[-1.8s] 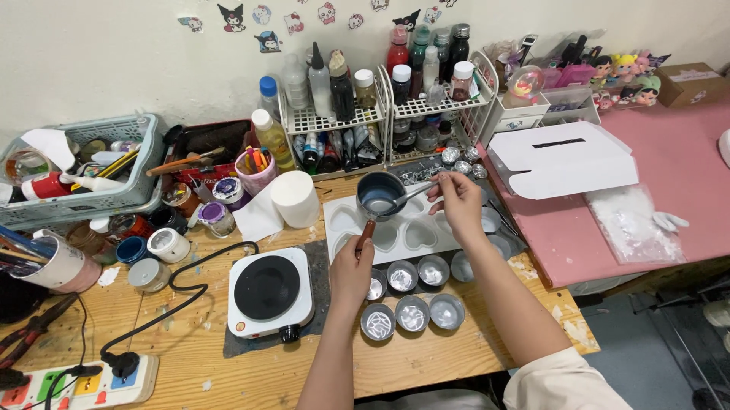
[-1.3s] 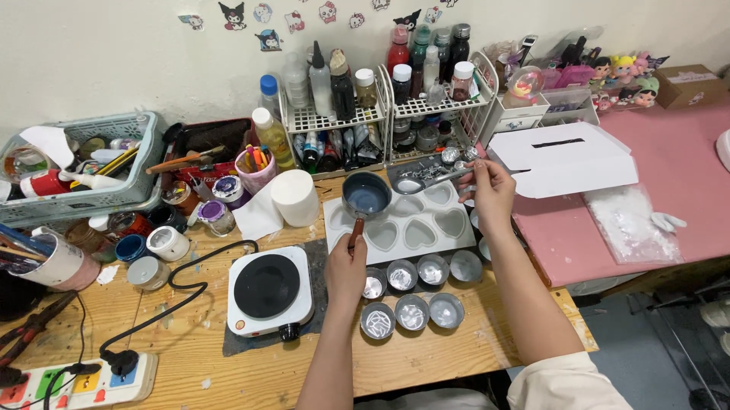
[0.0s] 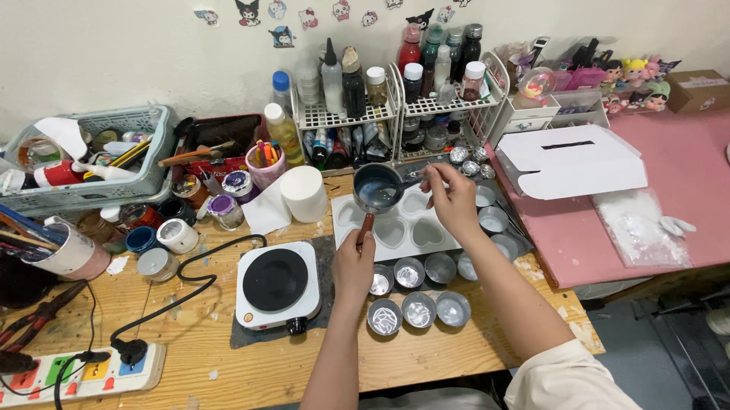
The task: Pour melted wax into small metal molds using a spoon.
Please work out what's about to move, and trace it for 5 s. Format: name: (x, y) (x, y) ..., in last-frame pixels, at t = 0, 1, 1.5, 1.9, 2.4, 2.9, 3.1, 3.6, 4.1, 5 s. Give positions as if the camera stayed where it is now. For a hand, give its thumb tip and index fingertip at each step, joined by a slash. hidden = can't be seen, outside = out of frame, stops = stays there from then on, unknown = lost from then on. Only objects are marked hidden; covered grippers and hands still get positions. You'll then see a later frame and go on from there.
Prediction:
small saucepan with wooden handle: (376, 191) (348, 192) (348, 192) (349, 192) (366, 192) (370, 193) (365, 198) (343, 210) (344, 215) (354, 233)
metal spoon: (408, 186) (424, 174) (421, 184) (422, 180) (397, 178) (396, 188) (398, 185) (415, 181) (421, 187) (388, 226)
left hand: (369, 233)/(370, 241) (352, 230)/(356, 240) (351, 230)/(356, 240) (353, 230)/(357, 240) (363, 232)/(364, 238) (367, 235)/(368, 241) (364, 237)/(364, 243) (351, 249)/(353, 260) (350, 255)/(351, 266) (349, 284)/(354, 287)
right hand: (430, 171)/(422, 172) (464, 155)/(453, 159) (442, 173)/(434, 174) (443, 173)/(436, 170) (418, 174)/(411, 170) (429, 164)/(419, 171) (434, 158)/(423, 164) (450, 158)/(439, 164) (435, 177)/(429, 175) (407, 217)/(401, 214)

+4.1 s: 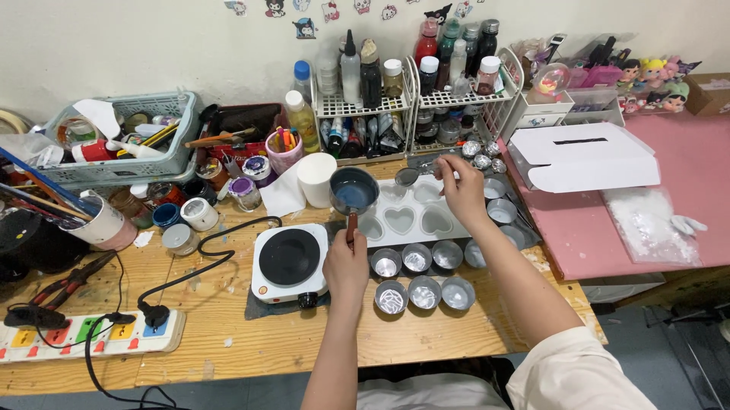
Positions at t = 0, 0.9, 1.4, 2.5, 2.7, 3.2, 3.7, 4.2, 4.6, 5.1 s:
small saucepan with wooden handle: (354, 194) (362, 211) (371, 214) (363, 224) (361, 223) (359, 237) (359, 247) (357, 239) (362, 230) (366, 230)
metal spoon: (428, 171) (394, 203) (396, 204) (400, 203) (400, 200) (401, 178) (393, 179) (396, 175) (390, 213) (392, 210)
left hand: (358, 230)/(358, 243) (356, 257)/(360, 261) (361, 264)/(364, 264) (360, 268)/(364, 277) (359, 268)/(362, 277) (354, 280)/(358, 289) (353, 295)/(358, 303) (353, 286)/(357, 294) (359, 281)/(362, 290) (362, 277)/(364, 286)
right hand: (441, 162)/(436, 160) (412, 195)/(406, 192) (414, 206)/(410, 198) (435, 180)/(424, 186) (435, 176)/(425, 183) (437, 154)/(427, 160) (405, 172)/(400, 169) (433, 156)/(424, 160) (409, 195)/(404, 195) (424, 179)/(414, 188)

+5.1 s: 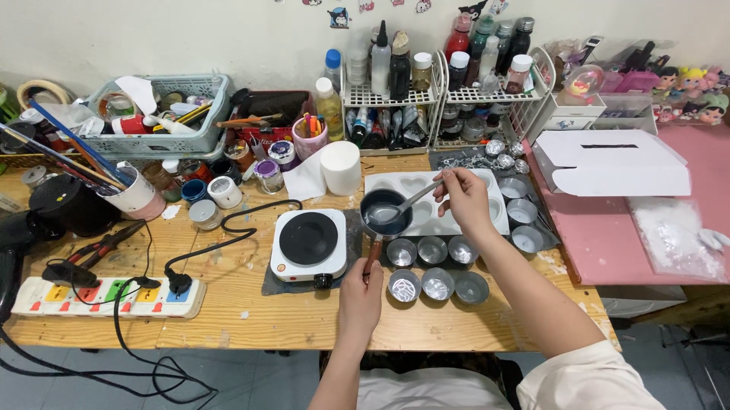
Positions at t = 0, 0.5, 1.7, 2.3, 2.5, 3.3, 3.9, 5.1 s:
metal spoon: (412, 200) (411, 196) (415, 183) (411, 166) (409, 168) (411, 210) (416, 191) (431, 167)
right hand: (446, 172)/(436, 180) (425, 197)/(421, 192) (451, 153)/(441, 162) (427, 157)/(422, 156) (420, 165)/(414, 162) (442, 179)/(434, 187) (450, 162)/(441, 171) (475, 154)/(465, 153)

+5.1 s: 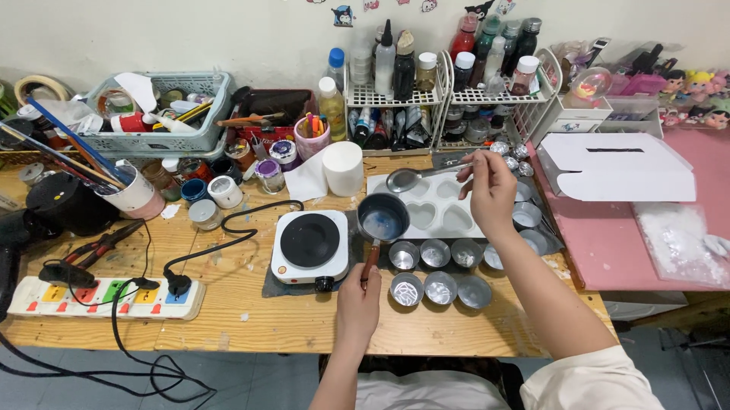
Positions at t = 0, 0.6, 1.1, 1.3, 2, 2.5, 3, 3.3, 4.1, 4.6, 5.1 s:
small saucepan with wooden handle: (382, 220) (392, 216) (395, 213) (394, 210) (387, 211) (390, 212) (408, 214) (413, 217) (395, 218) (336, 221) (292, 237)
metal spoon: (432, 172) (425, 212) (431, 200) (433, 194) (458, 167) (459, 167) (443, 205) (443, 216) (499, 197) (507, 196) (494, 179)
left hand: (376, 269)/(377, 280) (386, 267)/(385, 272) (389, 261)/(388, 269) (389, 254)/(390, 264) (383, 253)/(384, 259) (387, 256)/(388, 263) (397, 263)/(395, 269) (402, 267)/(399, 272) (390, 266)/(390, 275) (324, 274)/(336, 285) (280, 286)/(293, 297)
right hand: (477, 159)/(468, 158) (451, 199)/(444, 200) (471, 176)/(458, 184) (472, 171)/(461, 178) (485, 154)/(476, 158) (491, 159)/(482, 158) (468, 195)/(462, 194) (478, 194)/(467, 200) (551, 180)/(537, 185) (557, 181)/(543, 185) (529, 166)/(517, 169)

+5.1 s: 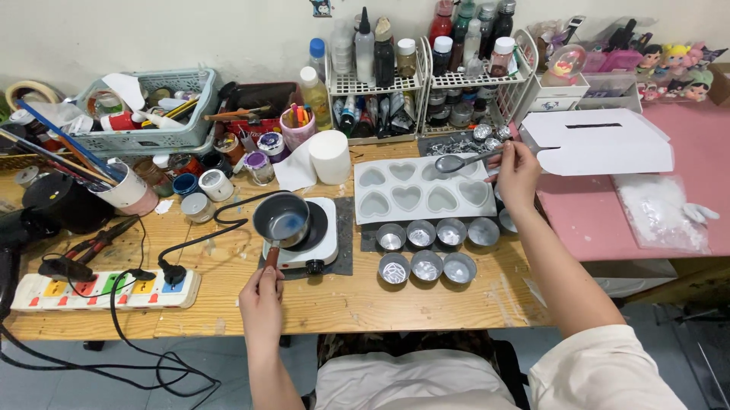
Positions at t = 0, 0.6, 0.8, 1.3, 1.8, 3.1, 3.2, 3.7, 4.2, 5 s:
metal spoon: (474, 158) (464, 167) (466, 170) (473, 173) (467, 182) (473, 202) (473, 202) (476, 203) (475, 199) (479, 198)
left hand: (270, 269)/(283, 280) (272, 268)/(285, 278) (274, 266)/(287, 276) (283, 259)/(292, 267) (274, 267)/(282, 270) (316, 272)/(310, 280) (317, 270)/(309, 278) stops
right hand: (507, 143)/(497, 148) (497, 168)/(488, 165) (501, 173)/(492, 170) (508, 191)/(499, 184) (504, 199)/(494, 193) (513, 221)/(504, 216) (513, 222)/(504, 216) (515, 223)/(506, 218) stops

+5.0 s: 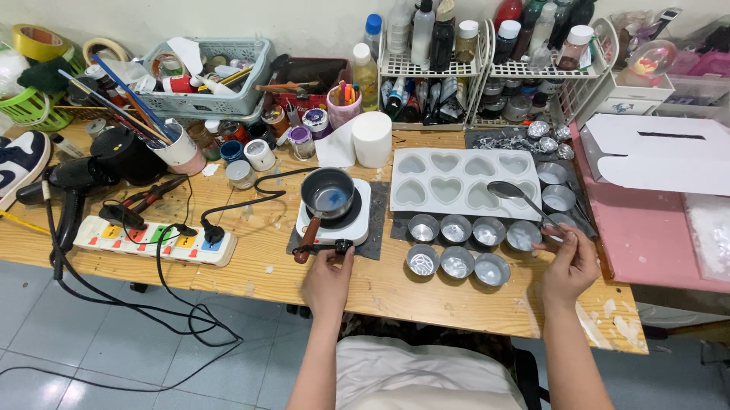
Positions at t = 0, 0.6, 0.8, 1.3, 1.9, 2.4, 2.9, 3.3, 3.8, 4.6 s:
metal spoon: (528, 202) (544, 202) (568, 205) (620, 235) (538, 193) (644, 227) (602, 259) (593, 262) stops
left hand: (352, 251)/(337, 258) (356, 260)/(346, 272) (373, 264)/(367, 276) (392, 268)/(388, 271) (390, 269)/(387, 273) (397, 269)/(394, 263) (395, 254)/(395, 242) (399, 243)/(397, 234) (420, 177)/(417, 174) (399, 137)/(397, 139)
right hand: (571, 234)/(560, 224) (583, 236)/(575, 225) (615, 242)/(604, 228) (673, 277)/(656, 262) (562, 227)/(555, 215) (669, 265)/(663, 250) (606, 292)/(607, 273) (597, 301)/(602, 287) (557, 171)/(560, 165) (526, 155)/(527, 152)

